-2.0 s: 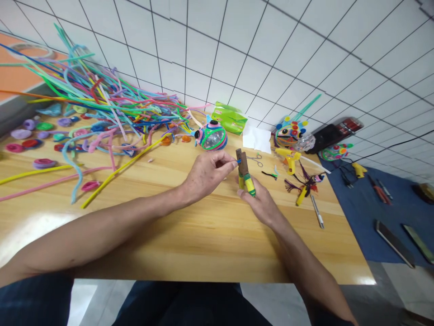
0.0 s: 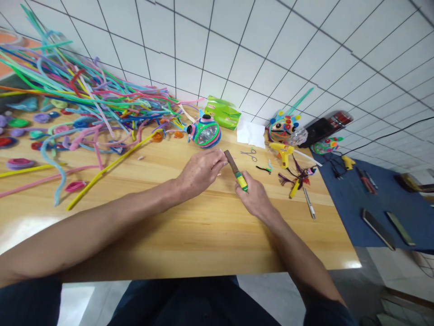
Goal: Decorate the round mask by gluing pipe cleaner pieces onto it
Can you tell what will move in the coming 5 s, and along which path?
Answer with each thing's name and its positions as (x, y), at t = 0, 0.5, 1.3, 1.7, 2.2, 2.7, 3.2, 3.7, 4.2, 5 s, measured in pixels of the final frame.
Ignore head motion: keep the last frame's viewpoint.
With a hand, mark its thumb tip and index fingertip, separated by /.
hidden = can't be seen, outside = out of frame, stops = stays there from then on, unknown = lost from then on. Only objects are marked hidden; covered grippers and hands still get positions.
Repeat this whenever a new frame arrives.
round colorful mask with blue ears: (205, 133) (205, 133) (205, 133) (205, 133) (205, 133) (205, 133) (205, 133) (205, 133) (207, 132) (224, 156)
pliers with green and yellow handles: (238, 175) (246, 173) (268, 191) (280, 197) stops
short blue pipe cleaner piece: hidden hidden (229, 166) (233, 173) (235, 178) (235, 180) (235, 179) (232, 180) (230, 129) (244, 157)
left hand: (226, 162)/(225, 168) (225, 162)/(222, 169) (231, 160)/(221, 163) (237, 166)/(227, 172) (241, 180)/(230, 185) (235, 187)/(230, 186) (232, 182)/(226, 187) (227, 180)/(225, 186) (201, 136)/(197, 143) (228, 171)/(214, 152)
right hand: (238, 186)/(239, 183) (241, 188)/(236, 182) (265, 184)/(268, 178) (238, 175)/(236, 177) (238, 178)/(236, 173) (240, 176)/(240, 177) (238, 179)/(237, 182) (236, 181)/(233, 185) (232, 133)/(235, 133) (246, 159)/(248, 160)

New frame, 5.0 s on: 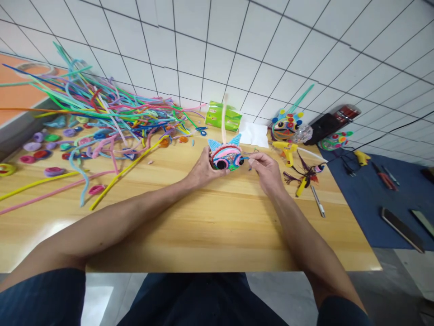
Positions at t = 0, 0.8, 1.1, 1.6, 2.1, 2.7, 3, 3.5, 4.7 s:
short blue pipe cleaner piece: (245, 158) (235, 158) (235, 159) (235, 160) (236, 158) (235, 157) (236, 158) (235, 158) (248, 154)
right hand: (246, 160)/(249, 160) (240, 160)/(235, 161) (239, 162)/(238, 161) (238, 161)/(241, 158) (239, 158)/(240, 159) (237, 157)/(239, 159) (238, 156)/(240, 159) (237, 156)/(240, 160) (251, 156)/(250, 160)

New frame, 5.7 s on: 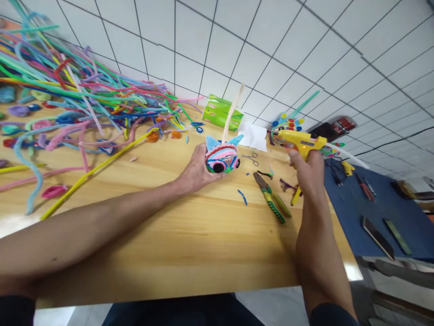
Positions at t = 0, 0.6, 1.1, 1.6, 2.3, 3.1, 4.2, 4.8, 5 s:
yellow hot glue gun: (302, 142) (264, 167) (262, 167) stops
right hand: (288, 152)/(291, 151) (258, 170)/(259, 167) (255, 171)/(259, 171) (256, 172)/(260, 171) (256, 172)/(259, 171) (257, 173)/(261, 172) (256, 172)/(260, 169) stops

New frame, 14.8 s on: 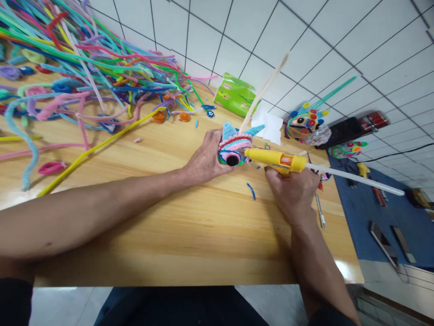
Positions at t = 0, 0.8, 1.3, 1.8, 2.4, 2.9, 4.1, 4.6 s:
yellow hot glue gun: (280, 161) (279, 160) (290, 155) (282, 155) stops
left hand: (236, 166)/(231, 136) (239, 167)/(230, 137) (234, 166)/(222, 138) stops
right hand: (273, 168)/(276, 166) (274, 169)/(278, 177) (282, 164)/(285, 170) (277, 163)/(278, 167) stops

